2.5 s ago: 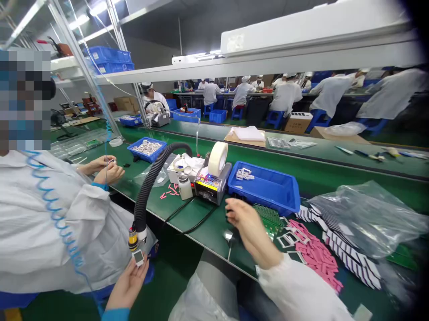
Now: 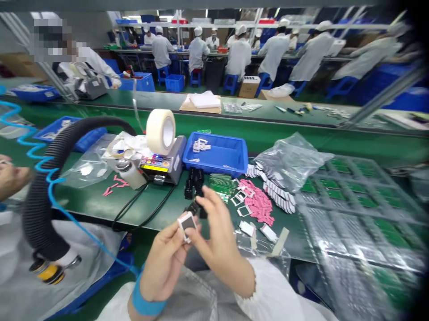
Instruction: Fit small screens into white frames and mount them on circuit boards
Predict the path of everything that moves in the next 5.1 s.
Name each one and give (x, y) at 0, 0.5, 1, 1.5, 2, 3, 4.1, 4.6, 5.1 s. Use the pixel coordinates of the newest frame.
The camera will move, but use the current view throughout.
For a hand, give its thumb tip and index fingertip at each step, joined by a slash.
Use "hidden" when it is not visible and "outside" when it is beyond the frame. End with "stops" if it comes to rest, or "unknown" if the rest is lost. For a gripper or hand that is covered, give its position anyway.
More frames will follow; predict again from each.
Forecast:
small screen in white frame: (188, 225) (199, 257) (193, 223) (199, 215) (212, 217) hidden hidden hidden hidden
green circuit board: hidden hidden (216, 196) (221, 189) (206, 198) (218, 182) (211, 221) (212, 228) (225, 177)
left hand: (186, 229)/(191, 217) (194, 249)/(203, 242) (189, 217)/(192, 213) (195, 209)/(199, 203) (209, 211)/(212, 200) (224, 199)/(225, 195) (204, 208)/(219, 225) (200, 217)/(221, 227) (222, 195)/(222, 187)
right hand: (191, 226)/(192, 205) (200, 262)/(194, 259) (229, 200)/(227, 194) (231, 196)/(231, 196) (228, 215)/(220, 213) (228, 204)/(222, 202) (242, 214)/(225, 222) (241, 215)/(226, 227) (221, 204)/(221, 200)

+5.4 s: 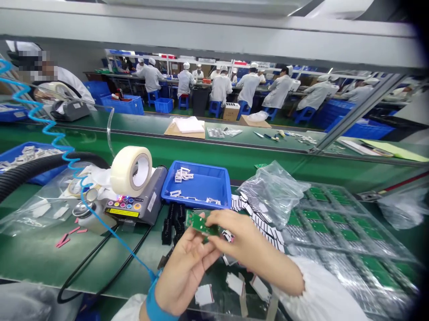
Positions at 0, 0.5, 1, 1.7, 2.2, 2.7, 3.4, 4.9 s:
green circuit board: (202, 224) (237, 166) (247, 183) (247, 183) (247, 183) (247, 183) hidden hidden
green circuit board: (261, 166) (273, 169) (280, 171) (296, 193) (296, 193) (296, 193) hidden hidden
small screen in white frame: (235, 284) (235, 284) (235, 284) (235, 284) hidden hidden (105, 293) (152, 285)
right hand: (214, 229)/(207, 225) (228, 168)/(229, 165) (271, 178)/(273, 175) (227, 280)/(222, 274) (211, 294)/(203, 280) (168, 288)/(164, 271) (115, 241)/(126, 241) (141, 296)/(142, 307)

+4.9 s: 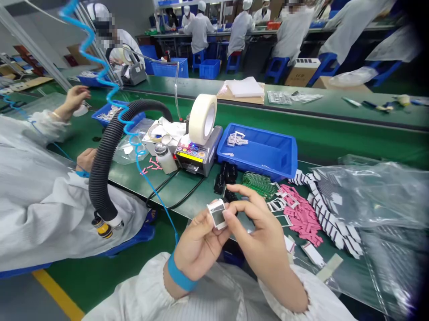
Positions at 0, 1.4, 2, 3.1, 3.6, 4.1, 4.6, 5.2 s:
small screen in white frame: (218, 215) (214, 238) (225, 226) hidden hidden hidden hidden hidden
green circuit board: hidden (260, 191) (260, 191) (257, 255) (258, 256) (269, 252) (280, 199) (308, 138)
left hand: (216, 213)/(218, 205) (218, 240)/(226, 228) (230, 221)/(235, 214) (234, 239)/(250, 254) (224, 236)/(248, 255) (228, 234)/(249, 246) (257, 211)/(254, 193) (227, 207)/(225, 204)
right hand: (227, 211)/(226, 219) (235, 249)/(228, 248) (263, 194)/(266, 196) (277, 249)/(273, 253) (272, 251)/(265, 255) (270, 244)/(259, 247) (257, 218)/(251, 209) (296, 143)/(300, 140)

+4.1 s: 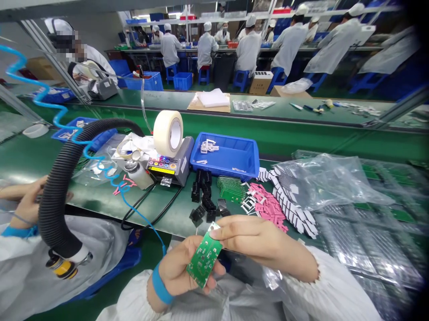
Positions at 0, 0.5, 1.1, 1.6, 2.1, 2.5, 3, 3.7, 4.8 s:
green circuit board: (205, 257) (220, 204) (262, 141) (285, 146) (285, 146) (285, 146) hidden hidden hidden
small screen in white frame: (258, 237) (258, 237) (258, 237) (258, 237) (243, 235) (196, 247) (137, 247) (134, 243) (177, 232)
left hand: (194, 243)/(215, 250) (220, 215)/(219, 197) (199, 215)/(199, 211) (215, 223)/(216, 220) (231, 238)/(228, 221) (197, 262)/(204, 246) (131, 252)/(136, 241) (128, 248)/(127, 235) (180, 230)/(179, 219)
right hand: (228, 245)/(219, 250) (223, 221)/(217, 213) (257, 145)/(259, 142) (257, 224)/(262, 219) (250, 242)/(250, 239) (201, 259)/(194, 246) (165, 200)/(170, 201) (152, 207)/(160, 213) (181, 242)/(174, 222)

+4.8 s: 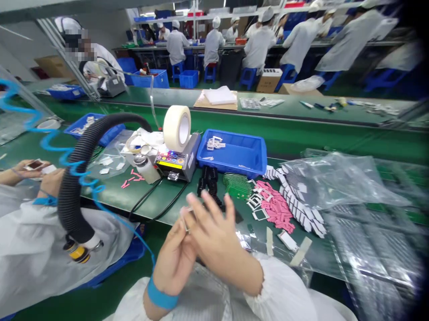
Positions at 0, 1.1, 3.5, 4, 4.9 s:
small screen in white frame: (186, 223) (211, 231) hidden hidden hidden
green circuit board: (238, 191) (239, 187) (276, 138) (289, 144) (289, 144)
small screen in white frame: (288, 241) (288, 241) (288, 241) (289, 240) (218, 214)
left hand: (188, 221)/(188, 211) (206, 224)/(214, 220) (194, 216)/(191, 211) (215, 231)/(214, 223) (210, 217)/(208, 202)
right hand: (191, 232)/(184, 212) (245, 192)/(247, 196) (278, 141)/(277, 139) (291, 240)/(295, 235) (219, 218)/(218, 211)

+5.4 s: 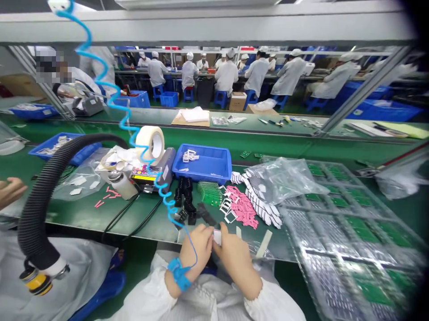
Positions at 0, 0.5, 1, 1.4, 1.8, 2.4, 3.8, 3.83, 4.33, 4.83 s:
small screen in white frame: (217, 237) (218, 241) (182, 237) (76, 280) (90, 264) (172, 224) (185, 230) (185, 231) (182, 232) (178, 244)
green circuit board: hidden hidden hidden hidden hidden hidden (208, 195) (208, 195) (208, 195) (187, 225)
left hand: (210, 234)/(218, 230) (216, 239)/(219, 233) (183, 240)/(191, 233) (69, 287)/(75, 273) (89, 268)/(87, 257) (174, 228)/(179, 217) (179, 228)/(188, 223) (178, 229)/(188, 223) (176, 228)/(183, 221) (181, 227)/(190, 225)
right hand: (218, 237)/(222, 225) (232, 242)/(232, 223) (182, 199)/(184, 192) (153, 183)/(155, 189) (144, 185)/(149, 190) (179, 232)/(180, 241) (187, 229)/(182, 229) (187, 231)/(181, 233) (214, 202)/(218, 199) (206, 214)/(204, 215)

